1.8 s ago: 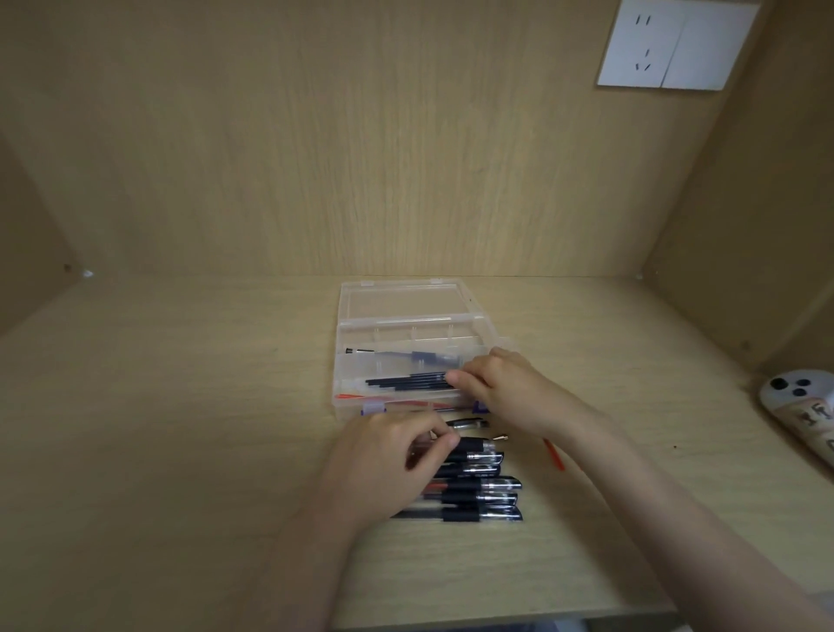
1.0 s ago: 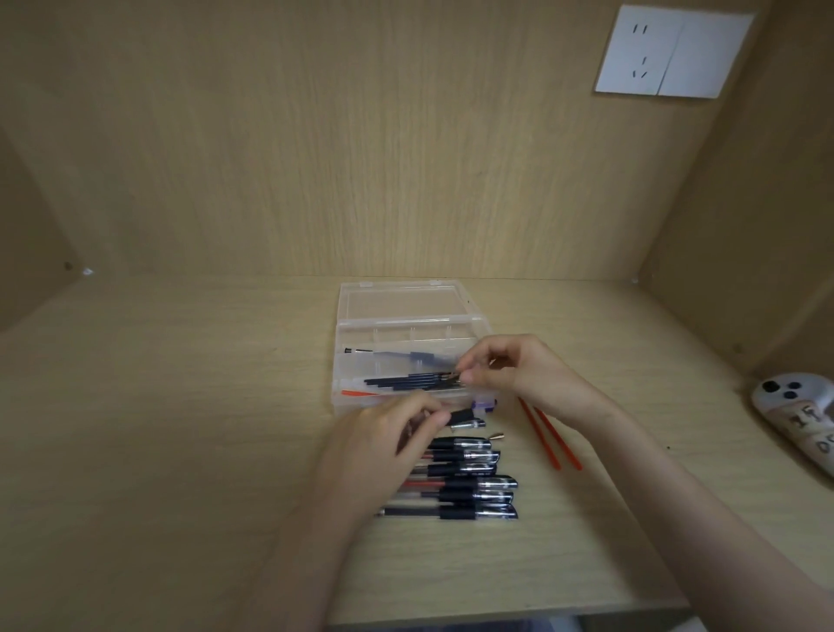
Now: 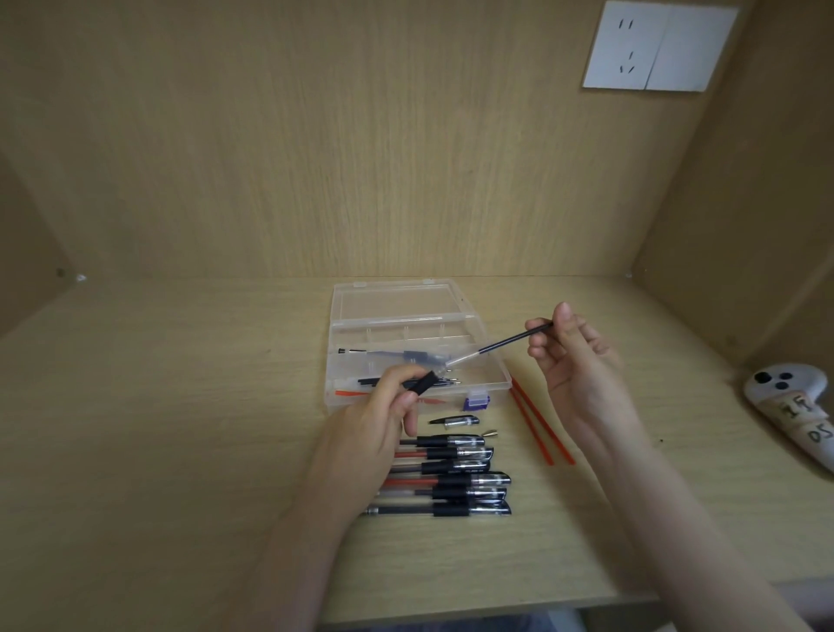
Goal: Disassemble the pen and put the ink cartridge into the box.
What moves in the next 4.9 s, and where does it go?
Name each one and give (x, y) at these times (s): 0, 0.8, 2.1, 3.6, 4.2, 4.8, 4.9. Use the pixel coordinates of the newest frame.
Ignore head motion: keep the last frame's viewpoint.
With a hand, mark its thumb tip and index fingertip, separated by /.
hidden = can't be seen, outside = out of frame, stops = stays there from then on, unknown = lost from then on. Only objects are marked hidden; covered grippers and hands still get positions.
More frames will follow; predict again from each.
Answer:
clear pen barrel with black grip: (410, 390) (418, 400) (417, 411) (420, 418) (418, 416) (416, 404) (416, 405)
black ink cartridge: (500, 344) (501, 354) (461, 395) hidden hidden hidden hidden
silver pen tip cone: (490, 434) (490, 434) (512, 386) (468, 405) (468, 403) (464, 389) (464, 388)
left hand: (413, 395)/(432, 372) (420, 401)/(441, 378) (431, 412)/(441, 392) (438, 421)/(446, 399) (437, 419)/(445, 398) (429, 409)/(437, 390) (429, 411)/(437, 391)
right hand: (562, 306)/(549, 317) (531, 324)/(525, 327) (504, 395)/(507, 383) (462, 396)/(463, 406) (470, 384)/(462, 403) (473, 418)/(463, 412) (470, 425)/(458, 413)

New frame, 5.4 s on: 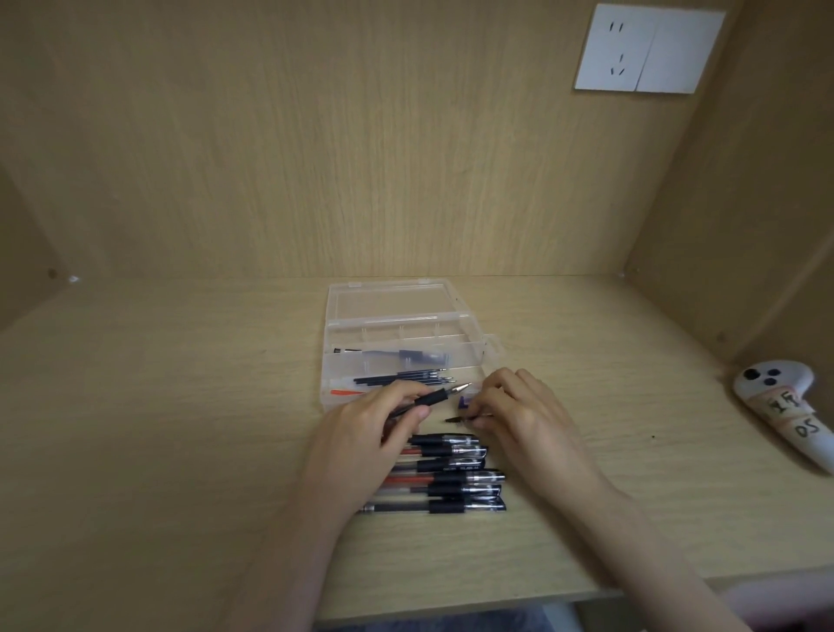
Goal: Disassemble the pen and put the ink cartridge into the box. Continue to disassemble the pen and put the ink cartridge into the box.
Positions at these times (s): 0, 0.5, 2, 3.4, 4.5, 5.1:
clear pen barrel with black grip: (410, 405) (412, 408) (387, 342) (398, 336) stops
clear pen cap with black clip: (465, 418) (496, 391) (430, 332) (441, 335) stops
clear pen cap with black clip: (461, 439) (461, 439) (461, 439) (458, 437) (461, 406) hidden
silver pen tip cone: hidden hidden hidden hidden (432, 414) (444, 429)
left hand: (425, 409)/(433, 389) (427, 414)/(437, 392) (396, 348)/(404, 331) (421, 440)/(437, 421) (450, 433)/(431, 400) (437, 436)/(430, 424)
right hand: (473, 421)/(473, 415) (500, 373)/(492, 375) (487, 393)/(470, 409) (469, 403)/(458, 418) (463, 415)/(462, 403) (450, 428)/(442, 425)

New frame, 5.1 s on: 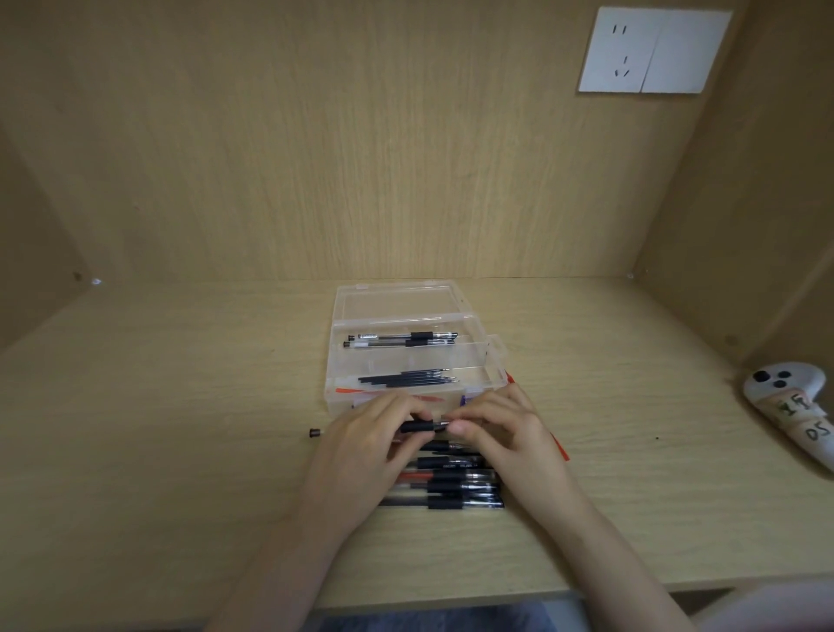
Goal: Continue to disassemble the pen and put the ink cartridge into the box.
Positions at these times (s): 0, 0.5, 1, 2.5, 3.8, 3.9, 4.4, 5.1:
clear pen barrel with black grip: (401, 427) (413, 429) (404, 428) (386, 420) (399, 428) stops
silver pen tip cone: (443, 426) (447, 425) (446, 423) (463, 423) (471, 425) stops
black ink cartridge: hidden hidden hidden (424, 409) (540, 415) (531, 424) (527, 425) (520, 427)
left hand: (436, 433)/(430, 421) (438, 427)/(439, 419) (435, 429)/(438, 415) (418, 415)/(419, 403) (428, 429)/(432, 415) stops
right hand: (449, 425)/(442, 422) (450, 423)/(443, 425) (441, 429)/(442, 403) (456, 428)/(458, 428) (526, 365)/(527, 375) (520, 368)/(524, 379) (413, 368)/(430, 391) (405, 381)/(418, 389)

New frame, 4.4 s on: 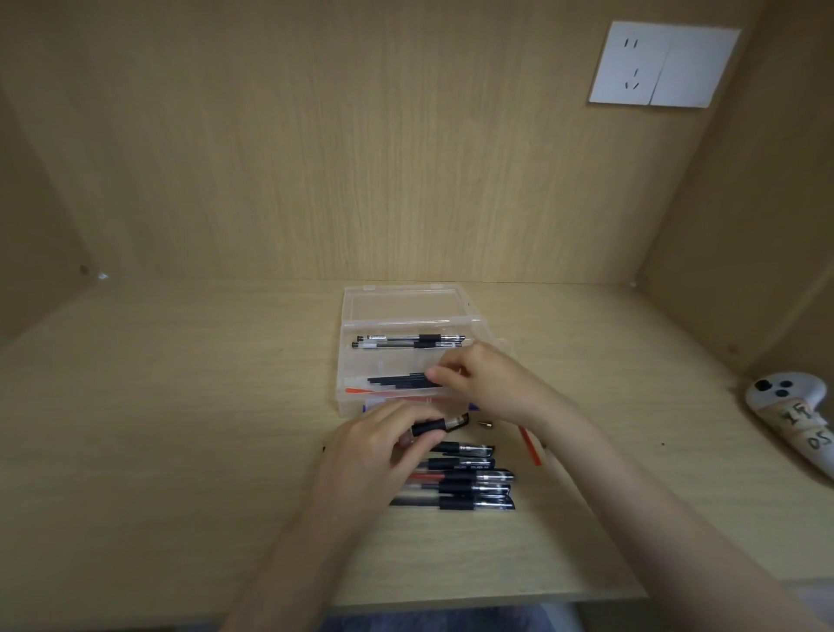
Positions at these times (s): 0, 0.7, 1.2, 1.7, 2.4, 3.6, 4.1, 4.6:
clear pen barrel with black grip: (413, 429) (412, 429) (403, 417) (417, 408) (410, 420) (400, 417) stops
red ink cartridge: (394, 394) (422, 389) (468, 378) (500, 374) (500, 386) (516, 390) (487, 396) (460, 412)
left hand: (443, 432)/(447, 417) (442, 431)/(445, 417) (431, 420)/(432, 400) (419, 410)/(440, 379) (427, 414)/(445, 387) (427, 414)/(436, 389) stops
right hand: (425, 370)/(442, 393) (416, 383)/(429, 391) (497, 355)/(483, 351) (548, 336)/(533, 345) (544, 346)/(531, 355) (516, 369)/(490, 379) (462, 411)/(453, 393) (475, 425)/(472, 418)

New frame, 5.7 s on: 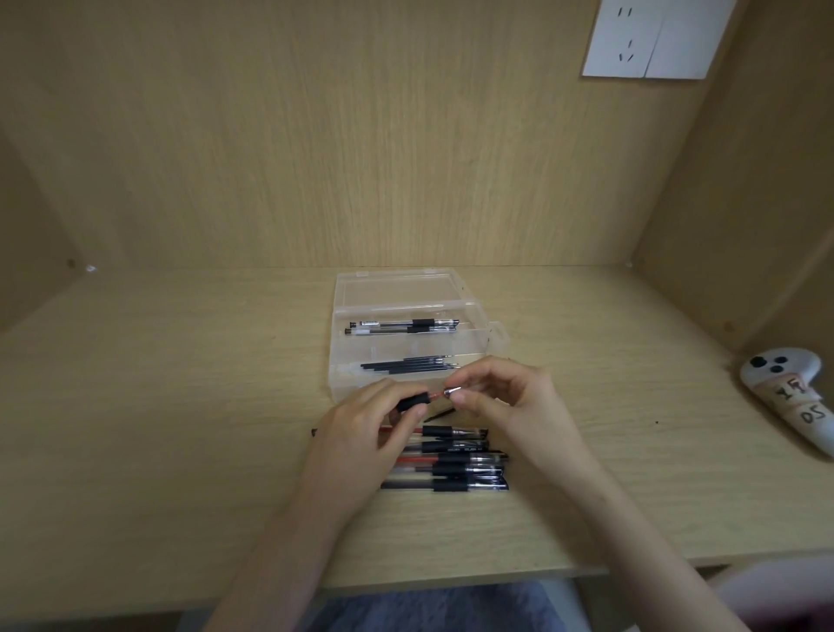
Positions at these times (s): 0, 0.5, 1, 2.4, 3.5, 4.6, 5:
clear pen barrel with black grip: (397, 408) (399, 412) (405, 413) (401, 403) (382, 335) (411, 351) (411, 351)
clear pen cap with black clip: (440, 413) hidden hidden (459, 380) (425, 321) (453, 347) (453, 347)
black-grip pen with red cartridge: (422, 430) (422, 430) (422, 430) (422, 430) (422, 430) (423, 428) (419, 411)
clear pen cap with black clip: (469, 434) (469, 434) (469, 434) (469, 434) (469, 434) (465, 428) (463, 415)
left hand: (426, 409)/(434, 389) (431, 410)/(440, 390) (432, 413)/(441, 394) (424, 403)/(431, 379) (395, 339)/(403, 320) (425, 429)/(440, 413) (424, 415)/(440, 398)
right hand: (447, 397)/(447, 386) (437, 398)/(437, 387) (437, 399)/(441, 403) (467, 377)/(447, 369) (486, 379)/(464, 399) (469, 395)/(455, 408) (448, 420)/(444, 407)

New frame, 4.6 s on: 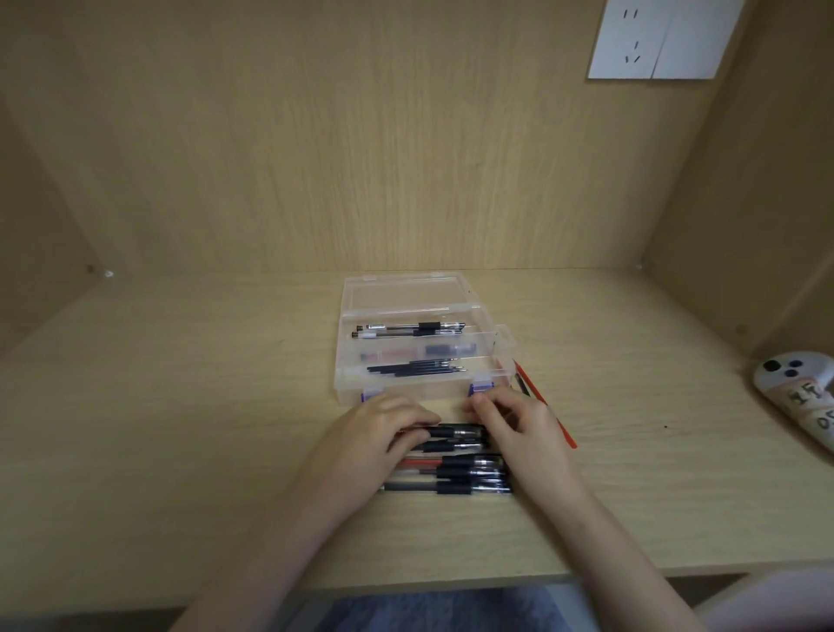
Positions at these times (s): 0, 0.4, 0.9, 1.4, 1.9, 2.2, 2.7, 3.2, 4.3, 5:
black-grip pen with red cartridge: (424, 430) (420, 414) (427, 415) (399, 413) (411, 418) (418, 419) (412, 421) (408, 417) (400, 416) (393, 408)
clear pen cap with black clip: (469, 431) (467, 418) (472, 411) (475, 408) (466, 415) (461, 420) (450, 429) stops
silver pen tip cone: hidden hidden hidden (440, 408) (452, 418) (461, 417) (465, 414) (467, 410) (465, 405) (465, 420)
left hand: (429, 431)/(444, 416) (429, 418)/(445, 401) (463, 417)/(466, 395) (452, 423)/(441, 378) (443, 425)/(439, 409) (450, 421)/(448, 409) (451, 430)/(435, 405) (444, 423)/(431, 411) (439, 418)/(430, 406) (428, 408)/(421, 396)
right hand: (473, 398)/(460, 411) (452, 423)/(449, 410) (459, 414)/(453, 400) (455, 418)/(455, 406) (446, 422)/(443, 415) (452, 425)/(451, 417) (455, 424)/(457, 409) (455, 421)/(458, 404) (463, 405)/(456, 392) (452, 423)/(454, 421)

